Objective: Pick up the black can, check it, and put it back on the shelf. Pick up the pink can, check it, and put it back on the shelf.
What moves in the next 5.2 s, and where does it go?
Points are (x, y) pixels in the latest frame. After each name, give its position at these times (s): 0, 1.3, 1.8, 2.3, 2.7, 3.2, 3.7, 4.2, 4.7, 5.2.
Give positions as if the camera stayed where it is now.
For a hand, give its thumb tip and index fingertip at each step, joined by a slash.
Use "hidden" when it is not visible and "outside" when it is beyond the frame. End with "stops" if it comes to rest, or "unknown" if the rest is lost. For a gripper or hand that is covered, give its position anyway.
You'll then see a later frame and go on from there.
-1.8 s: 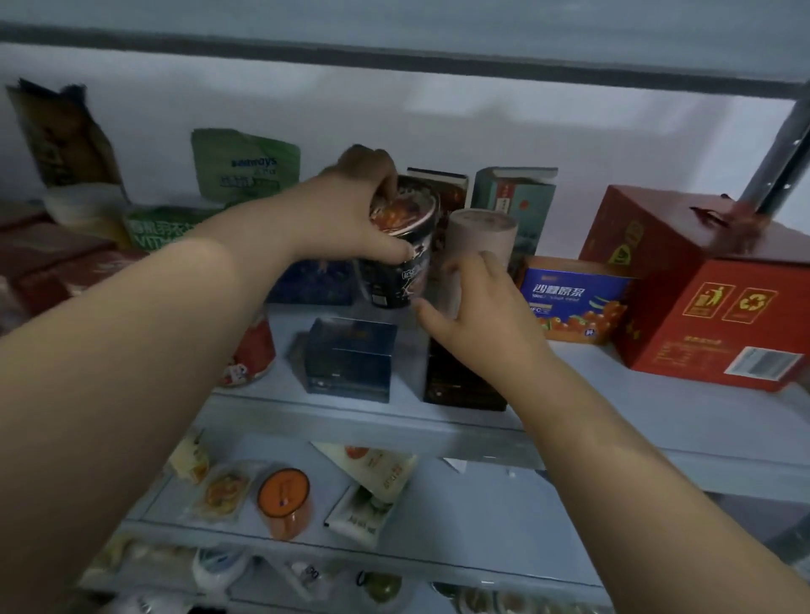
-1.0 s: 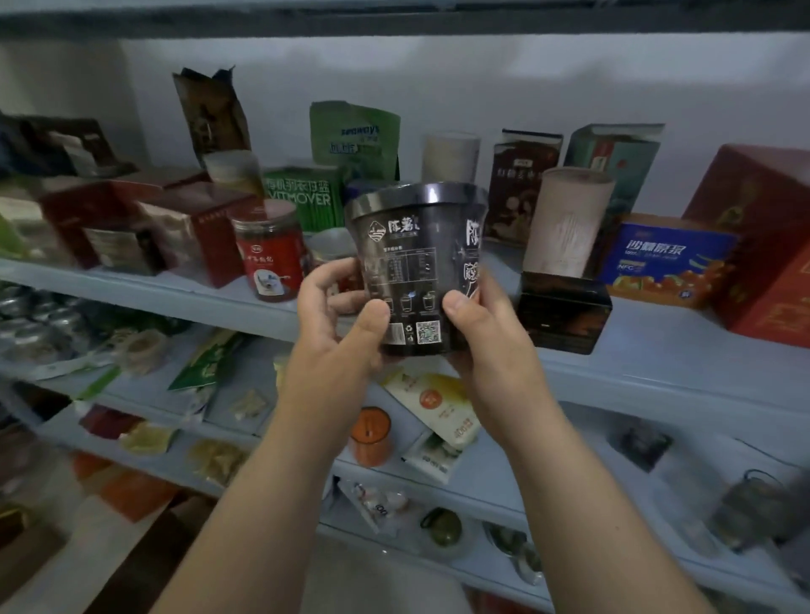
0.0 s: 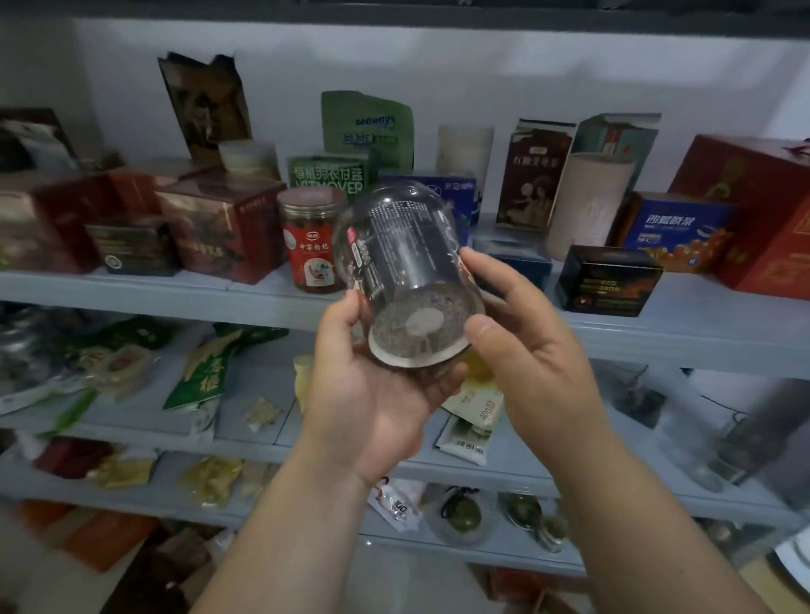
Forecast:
black can with white lettering: (408, 275) (477, 254) (555, 164) (506, 205) (505, 201) (526, 202) stops
pink cylindrical can: (587, 205) (587, 205) (587, 205) (587, 205) (587, 205) (587, 205) (587, 205) (588, 221) (588, 222) (743, 159)
small glossy black box: (609, 281) (609, 281) (609, 281) (609, 281) (609, 281) (581, 275) (610, 277) stops
left hand: (364, 296)/(440, 290) (504, 301)/(444, 221) (524, 263)/(506, 197) (505, 283)/(516, 243) (501, 274)/(515, 231) (509, 279)/(518, 232) (556, 234)/(543, 198) (664, 176)/(625, 159) (643, 199)/(622, 142) (804, 191)/outside
right hand: (469, 321)/(458, 256) (478, 251)/(520, 197) (547, 169)/(587, 118) (515, 201)/(521, 184) (526, 196)/(518, 174) (565, 291)/(576, 242) (665, 246)/(648, 255) (647, 278)/(635, 281) (645, 282)/(641, 280) (706, 266)/(731, 193)

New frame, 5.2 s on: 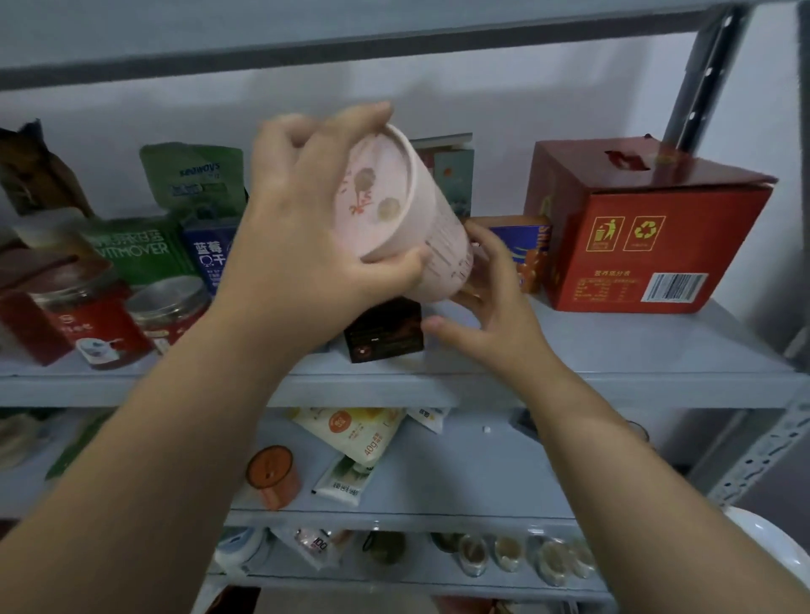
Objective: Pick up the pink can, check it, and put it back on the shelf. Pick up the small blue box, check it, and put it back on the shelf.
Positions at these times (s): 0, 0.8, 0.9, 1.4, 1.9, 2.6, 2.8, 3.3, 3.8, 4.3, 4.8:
pink cylindrical can: (405, 215) (331, 332) (328, 332) (317, 340) (339, 354) (410, 300) (441, 217) (382, 226) (392, 239) (385, 247) (402, 242)
small glossy black box: (385, 330) (385, 330) (385, 330) (385, 330) (385, 330) (385, 330) (385, 330) (391, 322) (377, 323) (344, 328) (328, 326)
left hand: (418, 259)/(384, 122) (273, 379)/(267, 335) (268, 372)/(255, 335) (260, 370)/(293, 343) (288, 382)/(346, 361) (374, 338)/(363, 296) (381, 327)/(356, 276) (380, 353)/(371, 286) (360, 354)/(354, 287) (324, 361)/(321, 288) (442, 336)/(447, 263)
right hand: (422, 321)/(458, 234) (363, 360)/(329, 344) (345, 363)/(341, 340) (304, 420)/(352, 312) (329, 439)/(369, 310) (389, 276)/(442, 180) (422, 206)/(488, 155) (358, 230)/(389, 183) (404, 241)/(389, 190) (402, 273)/(391, 213) (492, 329)/(497, 328)

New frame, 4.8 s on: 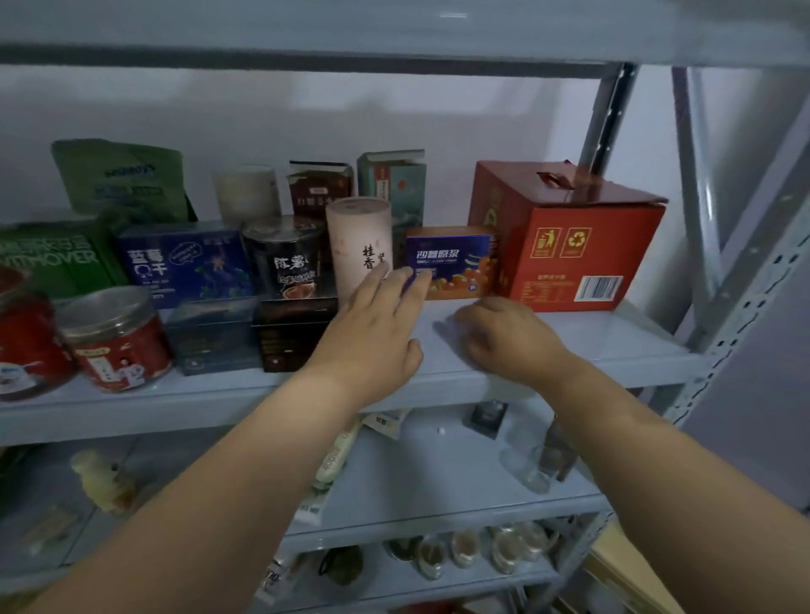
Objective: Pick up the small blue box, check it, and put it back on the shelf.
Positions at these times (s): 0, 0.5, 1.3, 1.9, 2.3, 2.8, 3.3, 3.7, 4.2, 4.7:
small blue and orange box: (449, 263) (465, 265) (473, 296) (462, 311) (455, 302) (475, 301) (465, 293) (473, 283) (448, 272) (468, 286)
left hand: (416, 337)/(418, 268) (456, 267)/(453, 225) (447, 295)/(436, 278) (431, 298)/(426, 277) (438, 285)/(447, 289) (418, 298)/(442, 286) (423, 296)/(417, 280) (457, 311)/(435, 288) (455, 287)/(436, 275) (425, 319)/(424, 277)
right hand: (458, 329)/(460, 329) (478, 327)/(477, 325) (510, 276)/(499, 280) (493, 316)/(481, 289) (483, 307)/(480, 264) (494, 306)/(522, 281) (523, 280)/(520, 273) (507, 309)/(528, 250) (443, 350)/(469, 259) (451, 319)/(458, 252)

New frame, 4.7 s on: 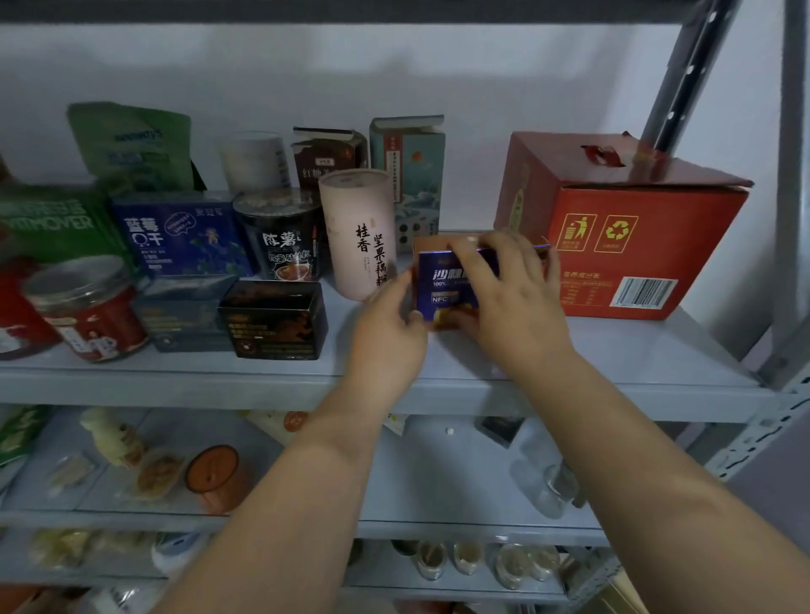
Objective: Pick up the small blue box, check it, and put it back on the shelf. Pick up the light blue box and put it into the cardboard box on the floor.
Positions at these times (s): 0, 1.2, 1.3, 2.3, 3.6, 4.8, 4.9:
small blue and orange box: (475, 279) (421, 244) stops
tall light blue box: (410, 177) (430, 149) (426, 154) (464, 104) (488, 255) (505, 261) (494, 262)
left hand: (417, 313)/(421, 265) (407, 169)/(407, 86) (413, 157)/(412, 71) (436, 134)/(438, 69) (451, 287)/(462, 273) (452, 280)/(453, 282) (465, 293)/(455, 279)
right hand: (450, 316)/(462, 238) (431, 216)/(444, 192) (439, 209)/(449, 181) (492, 177)/(526, 99) (548, 263)/(510, 274) (518, 306)/(527, 286) (516, 302)/(520, 277)

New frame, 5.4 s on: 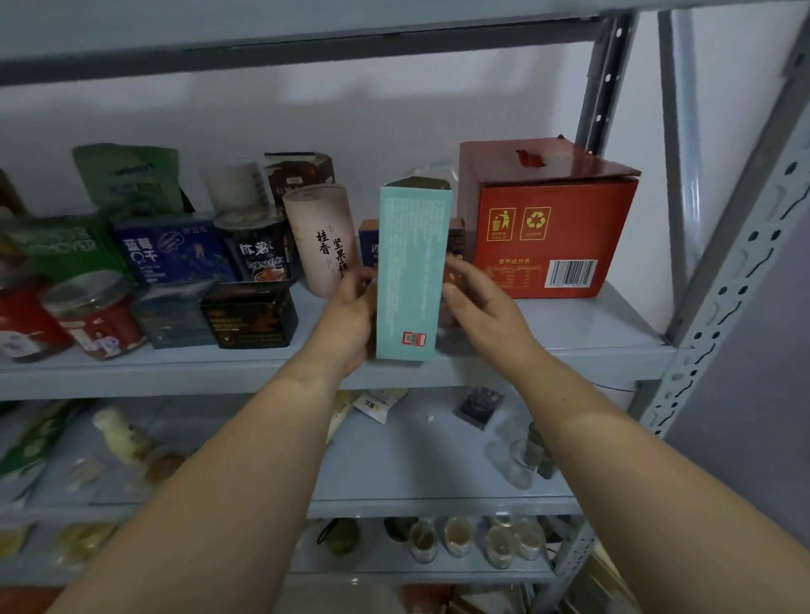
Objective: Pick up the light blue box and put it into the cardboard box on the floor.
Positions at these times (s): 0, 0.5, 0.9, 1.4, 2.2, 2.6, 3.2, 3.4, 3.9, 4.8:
tall light blue box: (414, 268) (236, 451) outside outside outside outside outside outside outside outside
left hand: (394, 278)/(391, 272) (213, 501)/(229, 478) outside outside outside outside outside outside outside outside
right hand: (445, 287)/(440, 258) (261, 463)/(265, 399) outside outside outside outside outside outside outside outside

